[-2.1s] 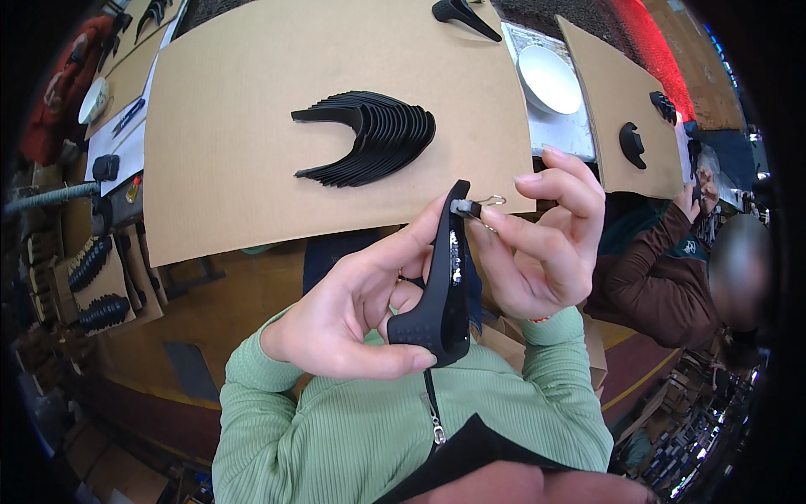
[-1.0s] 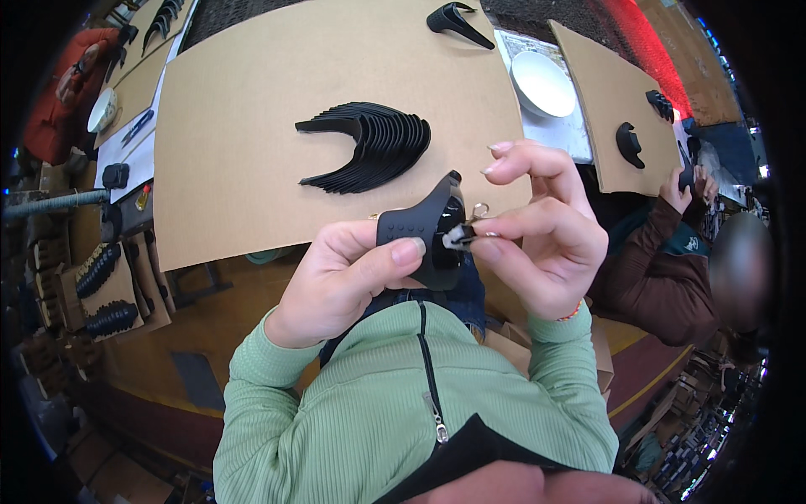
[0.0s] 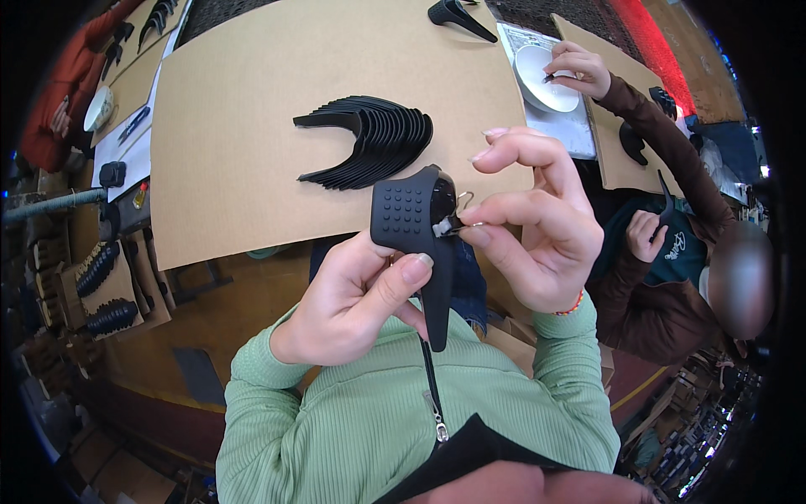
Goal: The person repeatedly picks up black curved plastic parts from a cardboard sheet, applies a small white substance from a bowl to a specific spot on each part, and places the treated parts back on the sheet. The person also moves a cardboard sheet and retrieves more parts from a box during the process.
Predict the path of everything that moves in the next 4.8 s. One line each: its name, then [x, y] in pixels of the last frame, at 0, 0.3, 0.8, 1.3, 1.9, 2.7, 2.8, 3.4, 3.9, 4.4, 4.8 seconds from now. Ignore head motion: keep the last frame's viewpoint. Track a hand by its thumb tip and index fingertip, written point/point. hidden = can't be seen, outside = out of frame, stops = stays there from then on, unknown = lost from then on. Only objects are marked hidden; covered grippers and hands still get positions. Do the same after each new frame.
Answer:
black curved plastic heel part: [417, 229] [415, 227] [408, 219] [400, 211] [391, 198] [388, 188] [387, 187] [396, 187] [365, 159] [357, 19] [341, 37]
binder clip with white sponge: [450, 226] [447, 228] [445, 240] [442, 253] [442, 268] [445, 293] [445, 294] [494, 215] [408, 303] [448, 251] [470, 227]
left hand: [418, 258]/[444, 240] [416, 255]/[442, 237] [405, 246]/[436, 230] [398, 238]/[428, 224] [387, 226]/[419, 220] [389, 220]/[414, 212] [388, 218]/[412, 210] [379, 224]/[417, 204] [331, 187]/[380, 168] [349, 24]/[358, 20] [318, 62]/[308, 41]
right hand: [471, 234]/[477, 214] [466, 241]/[472, 218] [461, 255]/[467, 228] [466, 260]/[470, 239] [462, 277]/[467, 259] [465, 302]/[471, 283] [465, 306]/[472, 286] [486, 232]/[501, 211] [426, 300]/[423, 303] [460, 259]/[465, 246] [478, 236]/[486, 221]

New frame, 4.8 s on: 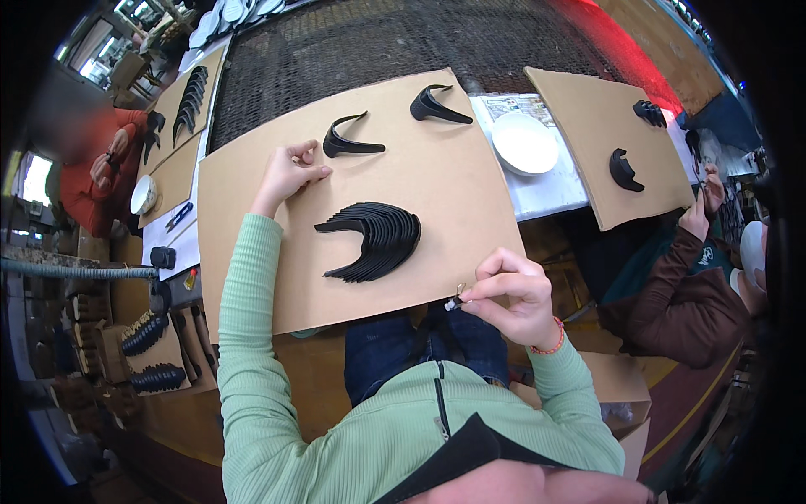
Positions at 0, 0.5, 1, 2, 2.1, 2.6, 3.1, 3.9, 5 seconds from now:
black curved plastic heel part: [345, 141] [407, 116] stops
binder clip with white sponge: [455, 302] [479, 298] [535, 183] [532, 141] [539, 133] [480, 320] [449, 352] [445, 350] [444, 326]
black curved plastic heel part: hidden hidden hidden [296, 247] [333, 261] [432, 317] [426, 326] [424, 328] [422, 336]
left hand: [329, 168]/[319, 147] [396, 135]/[385, 114] [385, 158]/[368, 126] [311, 273]/[289, 229] [342, 291]/[331, 243] [426, 351]/[433, 266] [423, 357]/[427, 262] [425, 361]/[419, 255] [425, 370]/[418, 260]
right hand: [464, 308]/[466, 296] [487, 302]/[491, 291] [541, 190]/[545, 186] [536, 140]/[537, 138] [542, 132]/[544, 129] [486, 329]/[490, 309] [459, 360]/[457, 348] [456, 355]/[457, 347] [457, 332]/[459, 324]

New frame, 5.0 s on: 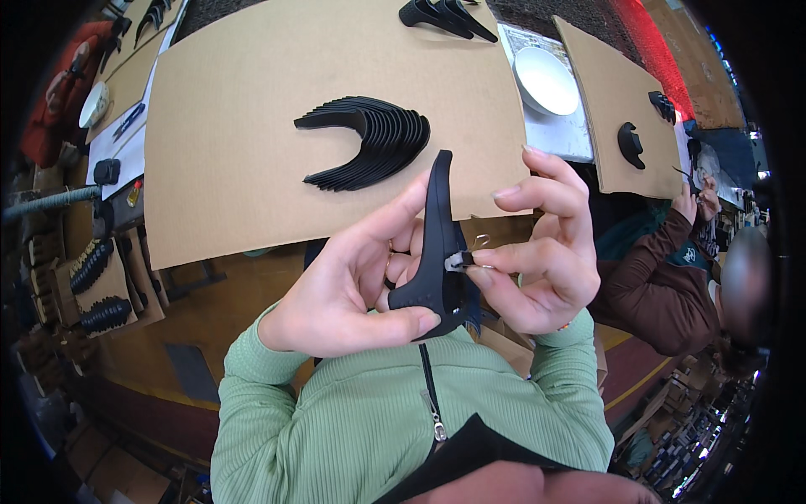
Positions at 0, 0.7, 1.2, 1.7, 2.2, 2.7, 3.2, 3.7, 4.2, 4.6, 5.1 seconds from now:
binder clip with white sponge: [461, 261] [465, 235] [477, 207] [502, 178] [465, 230] [457, 218] [451, 224] [447, 232] [449, 245] [449, 257] [447, 278]
black curved plastic heel part: [435, 271] [439, 296] [439, 303] [431, 293] [428, 230] [421, 224] [418, 226] [414, 220] [410, 209] [404, 201] [399, 194]
left hand: [438, 318]/[433, 170] [433, 341]/[442, 192] [428, 351]/[448, 203] [408, 341]/[433, 226] [414, 243]/[444, 227] [425, 267]/[440, 249] [418, 262]/[442, 243] [412, 246]/[438, 235] [407, 231]/[432, 225] [405, 226]/[428, 221] [401, 220]/[424, 212]
right hand: [474, 269]/[486, 260] [475, 248]/[491, 237] [482, 220]/[502, 214] [516, 186]/[521, 182] [480, 242]/[492, 221] [476, 226]/[482, 209] [473, 231]/[480, 214] [471, 238]/[481, 219] [473, 251]/[484, 233] [473, 266]/[483, 247] [467, 291]/[477, 270]

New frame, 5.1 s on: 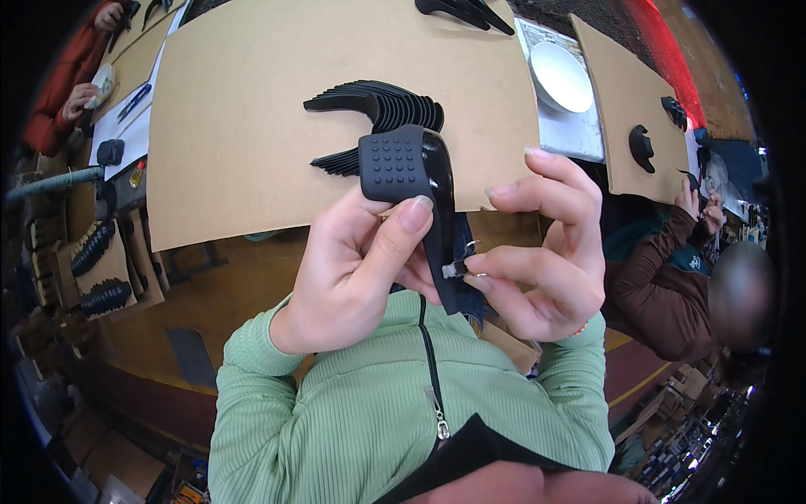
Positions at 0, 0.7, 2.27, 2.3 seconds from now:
binder clip with white sponge: [456, 268] [454, 298] [434, 250] [436, 242]
black curved plastic heel part: [411, 179] [402, 167] outside outside
left hand: [412, 206]/[435, 199] [405, 187]/[424, 184] outside outside
right hand: [476, 283]/[488, 262] [477, 312]/[484, 301] [447, 257]/[454, 247] [450, 252]/[456, 241]

